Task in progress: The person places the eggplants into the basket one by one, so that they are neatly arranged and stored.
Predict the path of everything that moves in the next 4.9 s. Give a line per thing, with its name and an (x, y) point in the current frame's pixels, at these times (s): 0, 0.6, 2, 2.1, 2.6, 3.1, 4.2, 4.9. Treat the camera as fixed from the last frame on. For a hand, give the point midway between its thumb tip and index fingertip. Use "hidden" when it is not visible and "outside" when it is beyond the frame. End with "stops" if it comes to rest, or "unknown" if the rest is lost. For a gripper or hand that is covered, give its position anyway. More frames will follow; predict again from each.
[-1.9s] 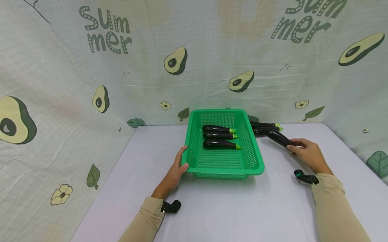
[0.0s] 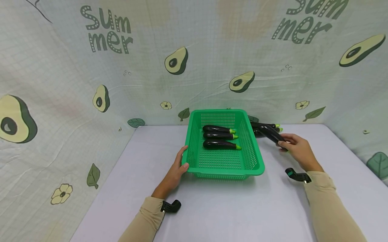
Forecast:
dark purple eggplant: (273, 136) (271, 132) (259, 126) (257, 126) (249, 124) (240, 126) (228, 132) (223, 135)
right hand: (283, 139) (281, 135) (268, 128) (266, 128) (258, 126) (250, 126) (234, 132) (229, 135)

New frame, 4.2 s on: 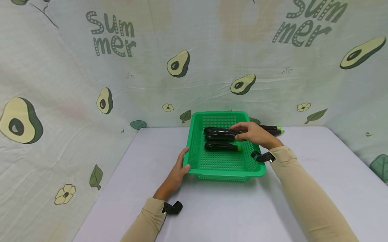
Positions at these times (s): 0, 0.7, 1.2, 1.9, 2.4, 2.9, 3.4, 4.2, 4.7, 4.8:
dark purple eggplant: (229, 134) (225, 137) (223, 140) (223, 141) (221, 146) (222, 148) stops
right hand: (235, 134) (231, 137) (229, 139) (228, 141) (225, 146) (225, 148) (226, 149) stops

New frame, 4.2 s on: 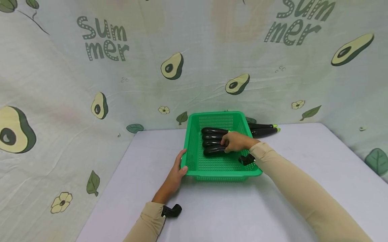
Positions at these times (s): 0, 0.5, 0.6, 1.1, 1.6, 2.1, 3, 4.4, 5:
right hand: (225, 149) (225, 150) (225, 150) (225, 150) (228, 134) (245, 124) (265, 123) (267, 130) (267, 132)

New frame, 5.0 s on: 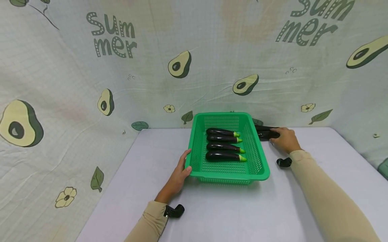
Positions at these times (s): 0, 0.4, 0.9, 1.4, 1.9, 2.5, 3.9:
dark purple eggplant: (267, 128) (268, 129) (269, 130) (271, 134) (273, 134) (274, 135) (276, 133)

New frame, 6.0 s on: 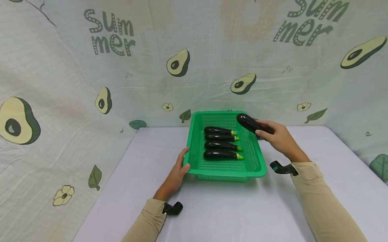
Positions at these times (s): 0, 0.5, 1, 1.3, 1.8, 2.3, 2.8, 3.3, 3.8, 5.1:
dark purple eggplant: (255, 126) (246, 126) (239, 128) (237, 128) (232, 132) (225, 136) (223, 140) (223, 148) (223, 153) (223, 153)
right hand: (259, 127) (251, 127) (243, 129) (240, 129) (234, 133) (228, 137) (225, 142) (225, 149) (225, 154) (225, 155)

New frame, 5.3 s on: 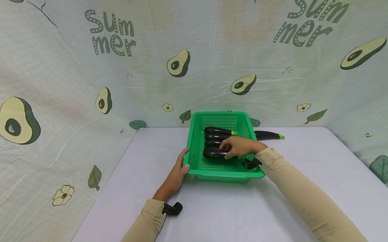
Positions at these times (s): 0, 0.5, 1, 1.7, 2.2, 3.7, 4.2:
right hand: (224, 155) (224, 156) (225, 157) (226, 157) (227, 157) (256, 125) (268, 126)

